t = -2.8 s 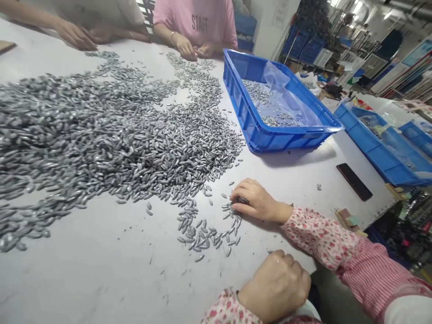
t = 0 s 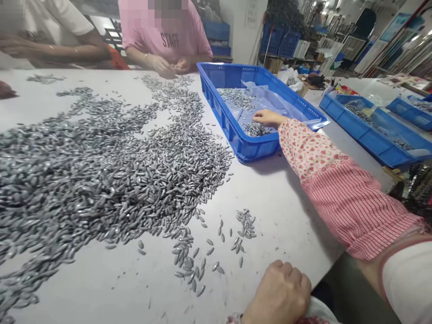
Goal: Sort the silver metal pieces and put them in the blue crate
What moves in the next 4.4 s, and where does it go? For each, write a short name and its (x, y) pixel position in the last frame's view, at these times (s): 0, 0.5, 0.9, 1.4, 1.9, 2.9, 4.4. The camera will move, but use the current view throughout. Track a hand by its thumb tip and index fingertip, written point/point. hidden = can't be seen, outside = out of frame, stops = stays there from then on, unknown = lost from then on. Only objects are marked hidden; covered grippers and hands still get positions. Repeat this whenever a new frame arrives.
small bunch of silver metal pieces: (245, 225) (245, 225) (220, 252) (220, 246) (230, 229) (253, 111) hidden
left hand: (304, 285)/(300, 294) (308, 289)/(305, 295) (312, 287)/(306, 295) (312, 287)/(306, 295) (313, 289)/(307, 297) (305, 283)/(302, 294) (301, 275)/(298, 288)
right hand: (251, 116)/(253, 119) (254, 234)/(240, 207) (217, 282)/(207, 250) (211, 258)/(217, 254) (223, 251)/(224, 226) (247, 103)/(247, 107) (248, 113)/(244, 109)

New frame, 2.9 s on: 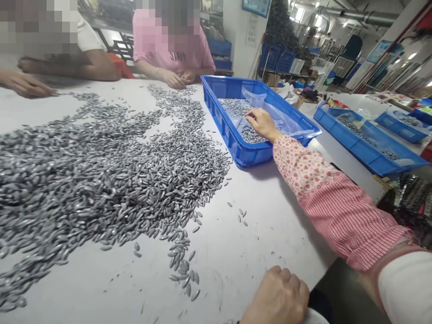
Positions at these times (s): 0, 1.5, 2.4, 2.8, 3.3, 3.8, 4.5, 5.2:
left hand: (300, 288)/(297, 298) (297, 280)/(293, 293) (300, 287)/(297, 293) (301, 289)/(299, 296) (302, 290)/(301, 295) (304, 291)/(302, 295) (304, 290)/(304, 297) (309, 296)/(306, 307)
right hand: (246, 112)/(246, 115) (246, 121)/(243, 117) (237, 205)/(233, 206) (260, 188)/(251, 189) (265, 180)/(259, 180) (275, 173)/(272, 174) (261, 195)/(256, 197) (246, 243)/(238, 240)

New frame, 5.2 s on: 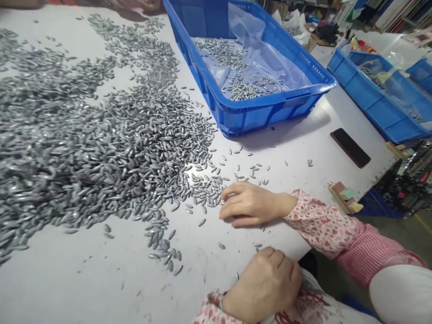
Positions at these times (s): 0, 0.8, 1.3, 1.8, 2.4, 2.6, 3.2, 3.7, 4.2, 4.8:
loose batch of silver metal pieces: (215, 193) (213, 194) (218, 196) (218, 195) (216, 194) (214, 196) (216, 195) (214, 201) stops
right hand: (231, 224)/(222, 220) (220, 201)/(211, 189) (229, 203)/(229, 203) (221, 204)/(228, 202) (220, 193)/(222, 192) (227, 197)/(222, 202) (224, 196)/(223, 198) (220, 217)/(223, 212) (216, 212)/(222, 212) (219, 203)/(222, 200)

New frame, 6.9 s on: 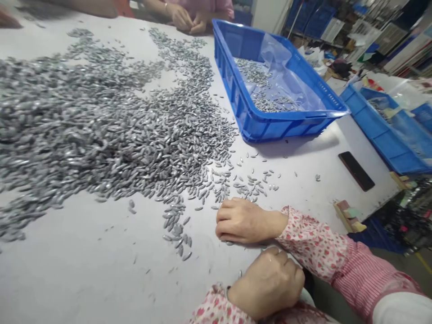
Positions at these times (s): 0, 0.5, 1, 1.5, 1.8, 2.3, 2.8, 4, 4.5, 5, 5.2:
loose batch of silver metal pieces: (236, 191) (231, 193) (234, 193) (240, 199) (242, 201) (243, 202) (243, 200) (242, 200) (241, 201) (237, 203) (238, 203)
left hand: (300, 277)/(293, 283) (299, 278)/(292, 283) (299, 278)/(291, 284) (298, 280)/(292, 288) (298, 282)/(292, 289) (312, 303)/(312, 292) (307, 291)/(305, 284) (308, 287)/(303, 282) (307, 288)/(302, 284) (307, 288)/(301, 289) (306, 287)/(300, 291)
right hand: (216, 240)/(222, 236) (221, 232)/(224, 228) (226, 239)/(237, 232) (252, 179)/(254, 182) (258, 225)/(258, 219) (265, 257)/(265, 243) (257, 202)/(262, 204) (258, 203)/(263, 207) (249, 203)/(252, 203) (245, 203)/(245, 203) (248, 201)/(250, 205)

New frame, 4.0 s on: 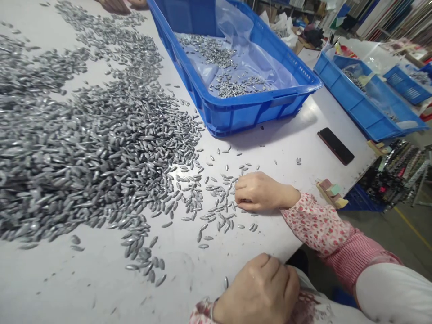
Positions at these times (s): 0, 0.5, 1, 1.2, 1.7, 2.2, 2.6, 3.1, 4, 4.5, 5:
left hand: (295, 281)/(291, 274) (294, 281)/(290, 277) (294, 281)/(289, 282) (294, 280)/(289, 284) (294, 280)/(290, 280) (288, 274)/(291, 272) (290, 274)/(289, 270) (287, 277)/(283, 249) (288, 273)/(291, 274) (290, 273)/(289, 282) (292, 275)/(289, 280)
right hand: (237, 203)/(244, 205) (227, 205)/(232, 203) (221, 207)/(224, 206) (226, 204)/(229, 207) (234, 178)/(235, 183) (246, 194)/(247, 195) (242, 198)/(246, 199) (239, 190)/(239, 187) (230, 191)/(230, 189) (231, 193)/(233, 195) (223, 191)/(226, 194)

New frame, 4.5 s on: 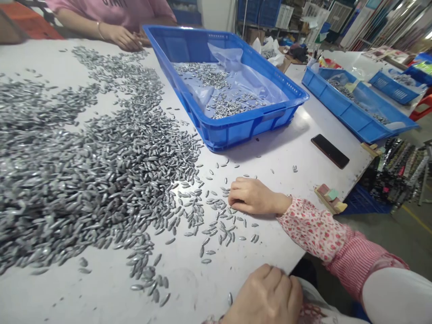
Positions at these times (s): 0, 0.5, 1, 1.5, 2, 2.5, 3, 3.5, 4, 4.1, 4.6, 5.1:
left hand: (293, 284)/(293, 293) (295, 285)/(293, 291) (293, 283)/(293, 290) (289, 281)/(292, 284) (289, 282)/(292, 288) (284, 277)/(288, 288) (284, 274)/(287, 289) stops
right hand: (231, 205)/(234, 207) (223, 204)/(227, 206) (233, 179)/(236, 183) (230, 190)/(232, 192) (226, 191)/(230, 192) (220, 188)/(224, 188) (212, 199)/(218, 196) (216, 191)/(222, 191) (212, 203)/(218, 200) (212, 204)/(219, 200) (213, 203)/(218, 200) (210, 201)/(216, 200)

